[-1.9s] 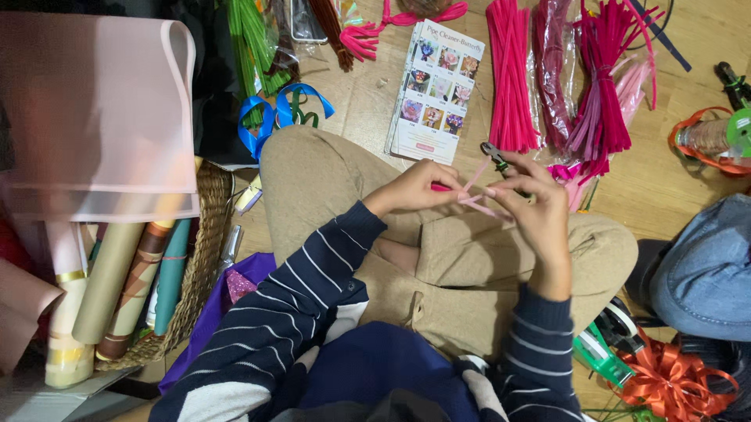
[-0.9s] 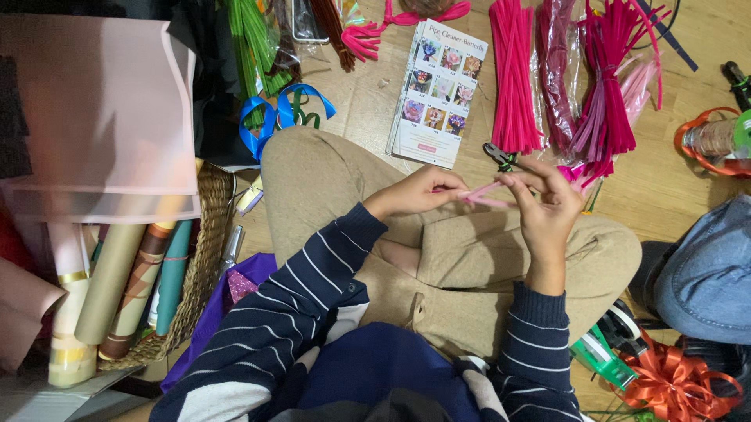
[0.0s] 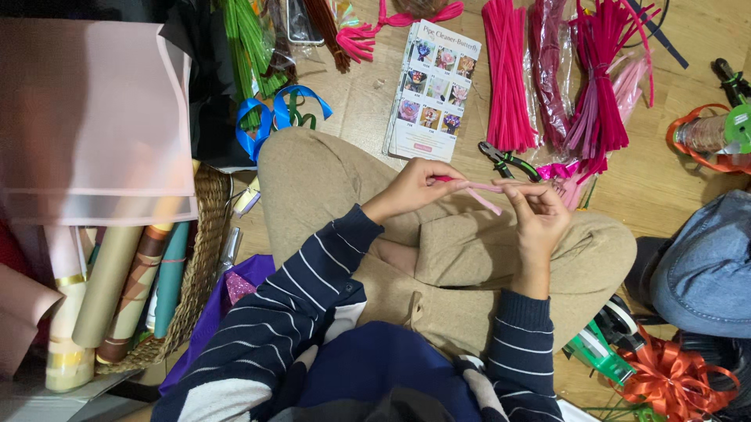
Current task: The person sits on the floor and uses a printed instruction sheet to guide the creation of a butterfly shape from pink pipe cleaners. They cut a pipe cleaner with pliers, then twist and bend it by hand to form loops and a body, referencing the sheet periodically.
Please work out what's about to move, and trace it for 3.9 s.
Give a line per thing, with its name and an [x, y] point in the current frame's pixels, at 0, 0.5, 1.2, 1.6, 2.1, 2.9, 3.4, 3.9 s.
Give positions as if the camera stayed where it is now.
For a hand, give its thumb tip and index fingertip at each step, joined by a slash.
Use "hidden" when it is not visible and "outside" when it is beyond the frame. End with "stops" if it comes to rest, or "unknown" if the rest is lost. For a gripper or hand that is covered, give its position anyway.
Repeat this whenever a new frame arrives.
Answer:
two-tone pink pipe cleaner piece: [468, 186] [460, 187] [457, 198] [453, 203] [482, 185] [497, 216] [520, 272] [593, 309]
left hand: [467, 185]/[471, 184] [460, 186]/[464, 183] [458, 198]/[458, 197] [448, 202]/[452, 199] [483, 186]/[485, 178] [489, 220]/[496, 219] [503, 271]/[510, 269] [588, 316]/[588, 313]
right hand: [500, 184]/[508, 186] [489, 195]/[491, 188] [460, 210]/[458, 203] [459, 226]/[450, 224] [477, 200]/[466, 197] [499, 218]/[510, 202] [527, 276]/[526, 287] [602, 310]/[600, 298]

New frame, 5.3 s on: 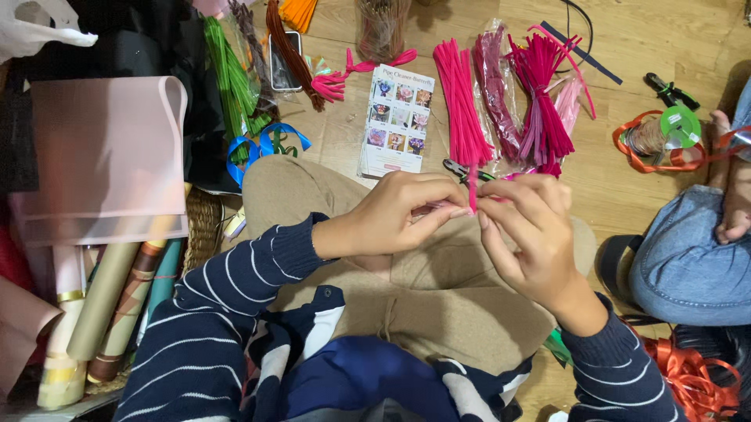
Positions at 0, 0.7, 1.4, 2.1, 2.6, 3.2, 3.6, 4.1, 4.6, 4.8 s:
two-tone pink pipe cleaner piece: [472, 207] [463, 205] [454, 217] [455, 181] [453, 190] [455, 197] [448, 207] [448, 202] [443, 209] [441, 203]
left hand: [463, 209]/[470, 212] [448, 203]/[450, 191] [457, 230]/[472, 185] [465, 185]/[474, 180] [459, 191]/[461, 175] [454, 203]/[462, 178] [450, 212]/[453, 202] [451, 201]/[450, 199] [447, 193]/[450, 189] [446, 190]/[448, 183]
right hand: [482, 212]/[476, 208] [463, 208]/[460, 207] [466, 224]/[468, 226] [464, 174]/[469, 171] [458, 195]/[470, 189] [460, 193]/[466, 186] [455, 209]/[459, 208] [466, 205]/[467, 212] [443, 208]/[445, 202] [435, 203]/[438, 197]

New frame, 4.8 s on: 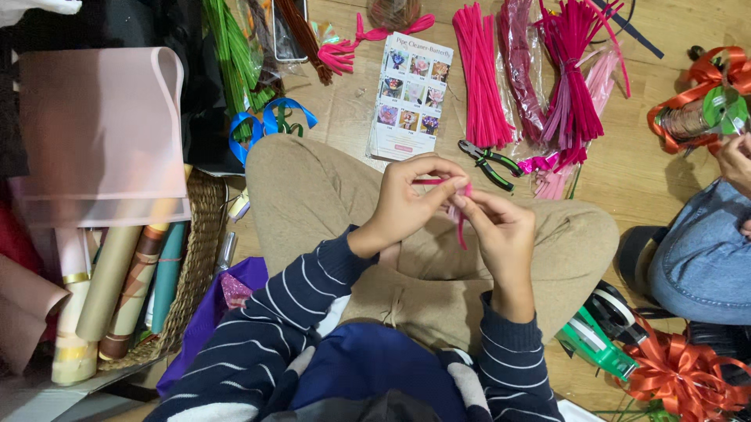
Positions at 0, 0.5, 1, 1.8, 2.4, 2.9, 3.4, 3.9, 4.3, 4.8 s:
two-tone pink pipe cleaner piece: [459, 197] [454, 187] [453, 191] [441, 180] [446, 191] [444, 214] [469, 276] [462, 243] [451, 224] [451, 223]
left hand: [466, 184]/[469, 177] [457, 174]/[458, 165] [452, 166]/[450, 161] [438, 156]/[437, 151] [447, 183]/[448, 169] [439, 203]/[435, 204] [416, 295]/[431, 227] [454, 248]/[473, 252] [447, 225]/[449, 234] [452, 225]/[454, 223]
right hand: [452, 196]/[455, 189] [453, 187]/[453, 184] [449, 193]/[441, 193] [436, 172]/[420, 176] [447, 195]/[449, 216] [448, 220]/[473, 245] [511, 249]/[514, 251] [496, 217]/[497, 220] [472, 231]/[461, 220] [463, 234]/[457, 229]

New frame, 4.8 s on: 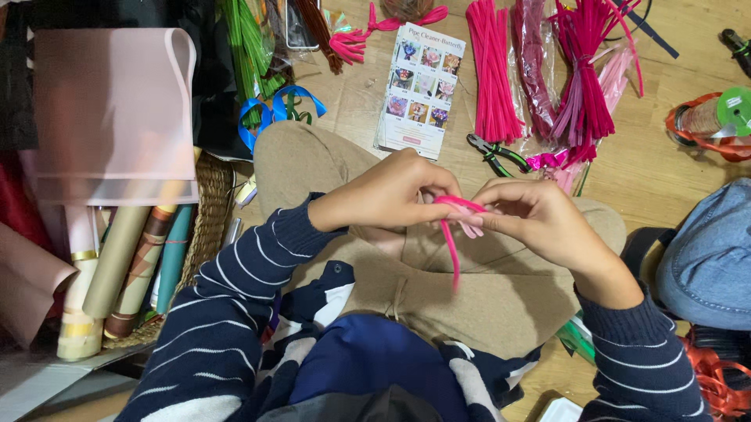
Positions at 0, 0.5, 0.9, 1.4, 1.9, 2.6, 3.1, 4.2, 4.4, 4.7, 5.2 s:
two-tone pink pipe cleaner piece: [458, 211] [460, 210] [458, 199] [452, 196] [451, 203] [448, 194] [451, 212] [455, 216] [454, 215] [457, 204] [462, 261]
left hand: [459, 212]/[461, 210] [455, 211]/[453, 209] [459, 190]/[458, 187] [447, 187]/[445, 185] [438, 174]/[434, 187] [459, 212]/[453, 226] [446, 222]/[428, 238] [453, 224]/[439, 239] [453, 221]/[437, 232] [457, 207]/[445, 219] [462, 270]/[439, 288]
right hand: [469, 223]/[464, 218] [465, 223]/[458, 216] [461, 203]/[448, 208] [448, 208]/[445, 225] [462, 215]/[471, 239] [459, 207]/[478, 231] [461, 209]/[461, 227] [466, 222]/[458, 222] [474, 216]/[468, 215] [472, 216]/[467, 216] [470, 260]/[462, 259]

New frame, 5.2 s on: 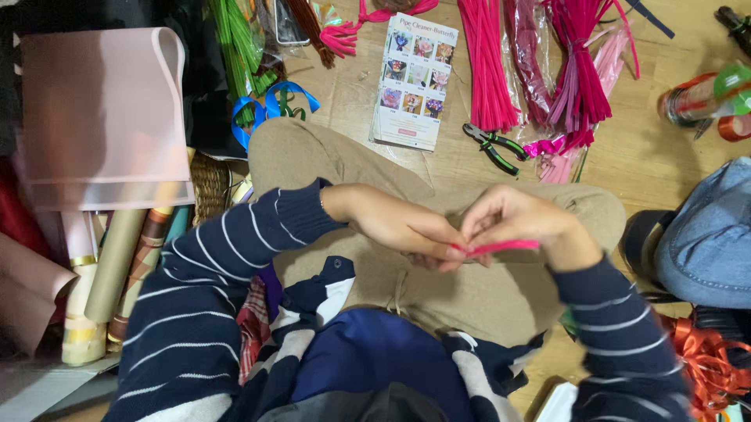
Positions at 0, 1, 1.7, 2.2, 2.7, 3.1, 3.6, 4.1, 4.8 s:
two-tone pink pipe cleaner piece: [462, 250] [430, 217] [451, 174] [446, 173] [449, 175] [449, 146] [459, 184] [455, 147] [450, 156]
left hand: [462, 258]/[440, 277] [461, 227]/[445, 245] [469, 188]/[465, 183] [460, 185]/[456, 181] [464, 182]/[459, 183] [471, 146]/[464, 144] [471, 206]/[463, 203] [480, 153]/[469, 157] [471, 169]/[462, 170]
right hand: [470, 249]/[463, 248] [463, 230]/[462, 229] [470, 198]/[476, 197] [458, 195]/[461, 191] [467, 181]/[467, 181] [464, 161]/[469, 158] [474, 201]/[466, 203] [472, 168]/[472, 164] [467, 179]/[464, 184]

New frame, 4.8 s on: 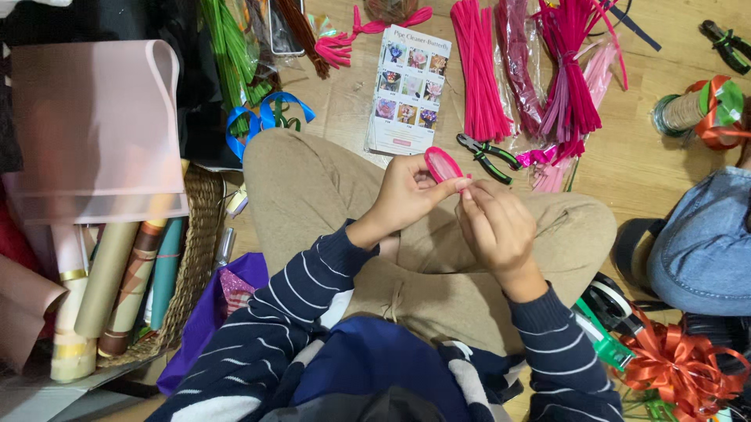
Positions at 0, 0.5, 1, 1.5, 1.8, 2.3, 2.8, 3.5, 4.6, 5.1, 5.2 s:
two-tone pink pipe cleaner piece: [445, 169] [453, 194] [443, 164] [456, 183] [454, 177] [459, 172] [454, 191] [455, 190] [459, 166] [451, 169] [451, 169]
left hand: [466, 181]/[457, 182] [460, 211]/[454, 211] [465, 173]/[457, 172] [471, 204]/[462, 197] [469, 195]/[459, 194] [475, 192]/[466, 187] [456, 210]/[453, 198] [443, 208]/[447, 209] [460, 153]/[459, 142] [467, 164]/[463, 155] [464, 161]/[458, 153]
right hand: [463, 191]/[459, 196] [447, 227]/[446, 220] [470, 187]/[461, 186] [461, 213]/[456, 207] [459, 210]/[463, 210] [461, 203]/[460, 205] [471, 189]/[469, 171] [478, 180]/[475, 174] [456, 190]/[454, 181] [452, 191]/[450, 188] [450, 190]/[449, 189]

